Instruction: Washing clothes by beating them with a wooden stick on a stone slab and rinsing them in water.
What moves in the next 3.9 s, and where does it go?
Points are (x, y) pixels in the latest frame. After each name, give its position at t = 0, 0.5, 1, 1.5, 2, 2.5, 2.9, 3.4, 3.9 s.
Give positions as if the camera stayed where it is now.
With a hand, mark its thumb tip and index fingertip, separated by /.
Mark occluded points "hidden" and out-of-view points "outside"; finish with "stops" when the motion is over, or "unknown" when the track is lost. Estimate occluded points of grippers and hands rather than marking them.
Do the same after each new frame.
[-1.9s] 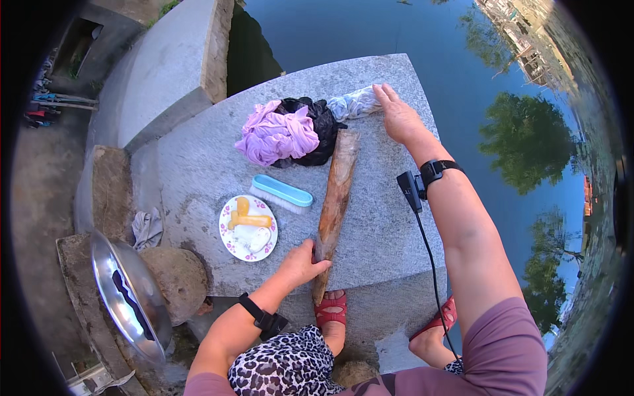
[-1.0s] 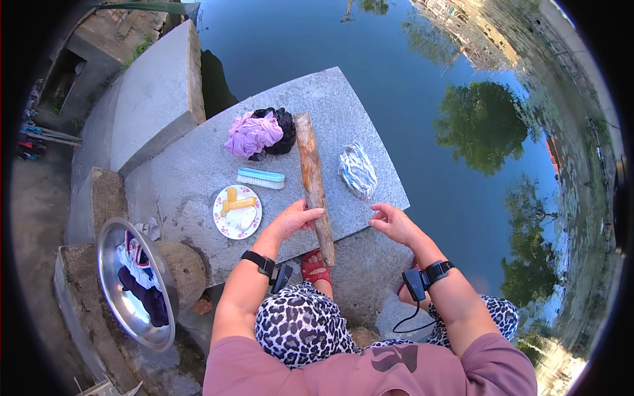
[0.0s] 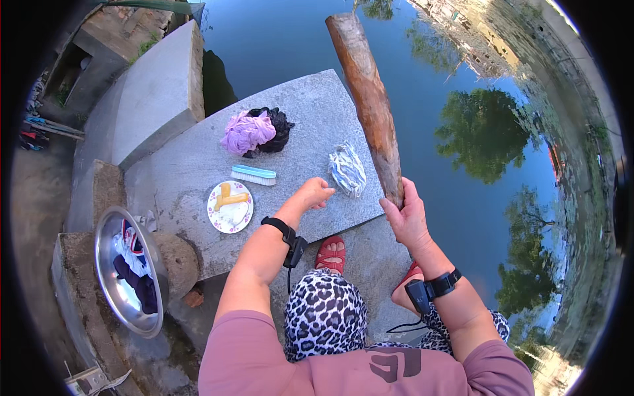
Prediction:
wooden washing stick: (373, 114) (378, 122) (358, 159) (357, 178) (356, 178) (450, 98) (376, 122) (362, 174) (382, 138)
white and blue cloth: (347, 169) (347, 169) (339, 174) (334, 177) (331, 177) (356, 168) (358, 171) (346, 181) (342, 171)
left hand: (336, 190)/(329, 192) (347, 192)/(343, 190) (346, 192)/(331, 186) (328, 191)/(315, 183) (323, 186)/(313, 177) (348, 185)/(339, 177) (350, 185)/(340, 181) (341, 187)/(333, 182) (333, 184)/(325, 182)
right hand: (382, 203)/(393, 182) (388, 193)/(394, 184) (375, 212)/(384, 209) (380, 223)/(387, 217) (382, 222)/(390, 213) (399, 176)/(403, 169) (392, 192)/(396, 189) (384, 221)/(391, 219) (382, 210)/(392, 199)

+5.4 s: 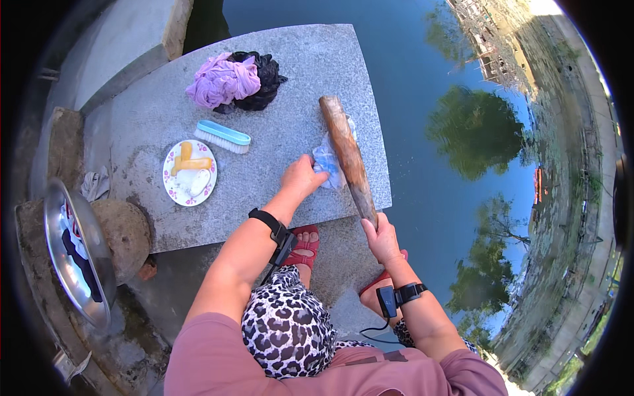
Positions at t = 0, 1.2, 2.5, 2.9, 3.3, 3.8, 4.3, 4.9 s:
wooden washing stick: (349, 158) (343, 160) (349, 162) (468, 107) (352, 162) (509, 163) (526, 142) (469, 106)
white and blue cloth: (328, 159) (318, 157) (328, 164) (331, 154) (328, 157) (347, 165) (333, 167) (333, 167)
left hand: (320, 175)/(309, 166) (309, 162)/(297, 155) (314, 168)/(305, 160) (313, 168)/(304, 159) (320, 167)/(309, 156) (329, 176)/(326, 168) (303, 212)/(294, 190) (303, 212)/(295, 189)
right hand: (362, 222)/(372, 220) (356, 222)/(368, 215) (368, 214)/(379, 212) (422, 189)/(418, 180) (362, 223)/(372, 219) (399, 222)/(409, 196) (462, 218)/(448, 180) (424, 207)/(419, 193)

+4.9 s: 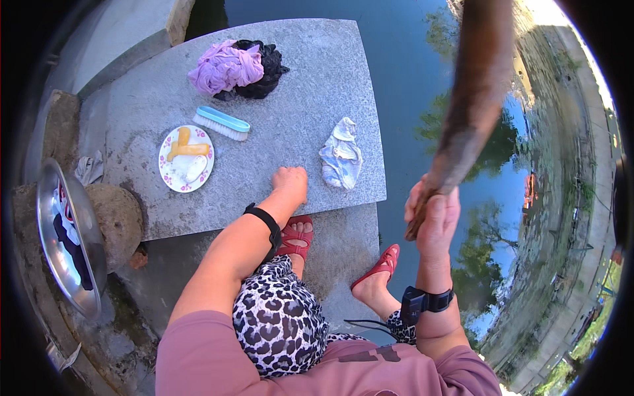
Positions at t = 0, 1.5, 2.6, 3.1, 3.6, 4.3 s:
wooden washing stick: (474, 104) (549, 191) (264, 159) (254, 157) stops
white and blue cloth: (341, 154) (341, 154) (328, 150) (401, 186) (389, 189) (385, 183)
left hand: (301, 202)/(295, 178) (300, 202)/(292, 178) (272, 167)/(257, 150) (248, 169)/(239, 132) (245, 175)/(241, 133) (243, 181)/(243, 136)
right hand: (427, 198)/(421, 185) (515, 228)/(482, 166) (338, 181)/(345, 170) (412, 207)/(414, 204) (378, 206)/(381, 203) (385, 205)/(388, 203)

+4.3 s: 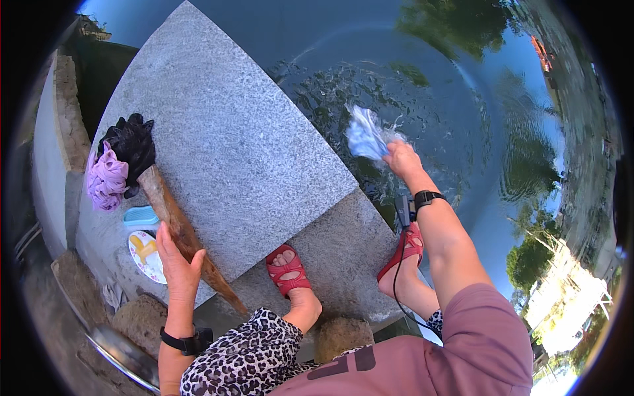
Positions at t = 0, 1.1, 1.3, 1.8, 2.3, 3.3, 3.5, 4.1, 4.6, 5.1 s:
wooden washing stick: (184, 238) (184, 238) (184, 238) (184, 238) (184, 238) (191, 225) (193, 224) (251, 181) hidden (78, 160)
white and blue cloth: (369, 136) (277, 140) (233, 172) (243, 200) (244, 203) (213, 192) (213, 192) (213, 192) (232, 168) (231, 172)
left hand: (197, 252)/(161, 223) (230, 120)/(284, 112) (227, 146)/(239, 126) (278, 220)/(273, 209) (274, 191)/(266, 186) (221, 247)/(196, 242) (228, 242)/(213, 234) (279, 206)/(271, 196) (256, 167)/(245, 163) (263, 174)/(240, 164)
right hand: (386, 159)/(389, 153) (364, 89)/(257, 71) (269, 132)/(265, 129) (292, 205)/(276, 193) (281, 180)/(273, 175) (340, 268)/(339, 243) (314, 284)/(311, 257) (315, 242)/(318, 205) outside/(170, 342) (253, 295)/(273, 248)

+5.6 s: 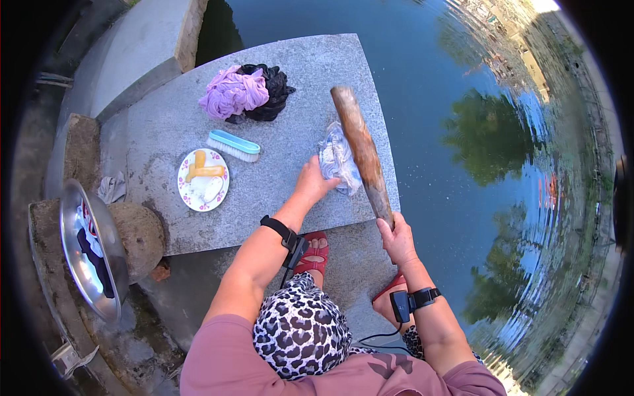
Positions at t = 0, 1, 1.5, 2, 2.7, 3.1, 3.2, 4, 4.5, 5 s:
wooden washing stick: (365, 155) (498, 123) (486, 102) (382, 119) (413, 108) (360, 170) (362, 163) (382, 122) (357, 165) (491, 152)
white and blue cloth: (338, 160) (334, 158) (327, 161) (347, 159) (352, 159) (338, 167) (338, 167) (342, 154) (340, 173) (336, 162)
left hand: (335, 178)/(320, 161) (315, 172)/(310, 163) (313, 169)/(304, 159) (351, 179)/(344, 164) (336, 175)/(331, 169) (328, 171)/(316, 160) (330, 173)/(316, 159) (351, 181)/(343, 166) (337, 192)/(324, 183) (320, 182)/(313, 175)
right hand: (378, 221)/(386, 220) (404, 193)/(408, 175) (434, 179)/(423, 155) (393, 207)/(397, 205) (410, 195)/(410, 193) (377, 224)/(388, 218) (378, 226)/(388, 224) (392, 206)/(396, 207) (370, 225)/(380, 222) (400, 208)/(407, 191)

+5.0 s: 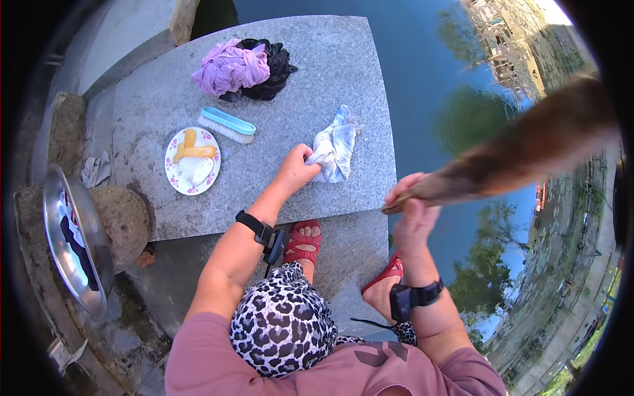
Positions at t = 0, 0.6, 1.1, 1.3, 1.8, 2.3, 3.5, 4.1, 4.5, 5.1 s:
wooden washing stick: (505, 158) (524, 188) (456, 105) (526, 200) (450, 105) (353, 153) (373, 149) (560, 224) (393, 105) (352, 164)
white and blue cloth: (335, 148) (329, 146) (347, 144) (348, 154) (343, 151) (330, 165) (334, 170) stops
left hand: (316, 167)/(309, 160) (312, 163)/(305, 157) (355, 183)/(357, 163) (332, 171)/(330, 163) (328, 170)/(319, 165) (322, 169)/(312, 163) (326, 196)/(324, 166) (295, 208)/(293, 168) unknown
right hand: (406, 205)/(412, 186) (461, 211)/(444, 173) (438, 195)/(429, 187) (467, 225)/(445, 177) (429, 199)/(422, 190) (366, 220)/(375, 221) (371, 222)/(387, 217) (526, 253)/(497, 180) (394, 201)/(394, 205) (367, 225)/(378, 225)

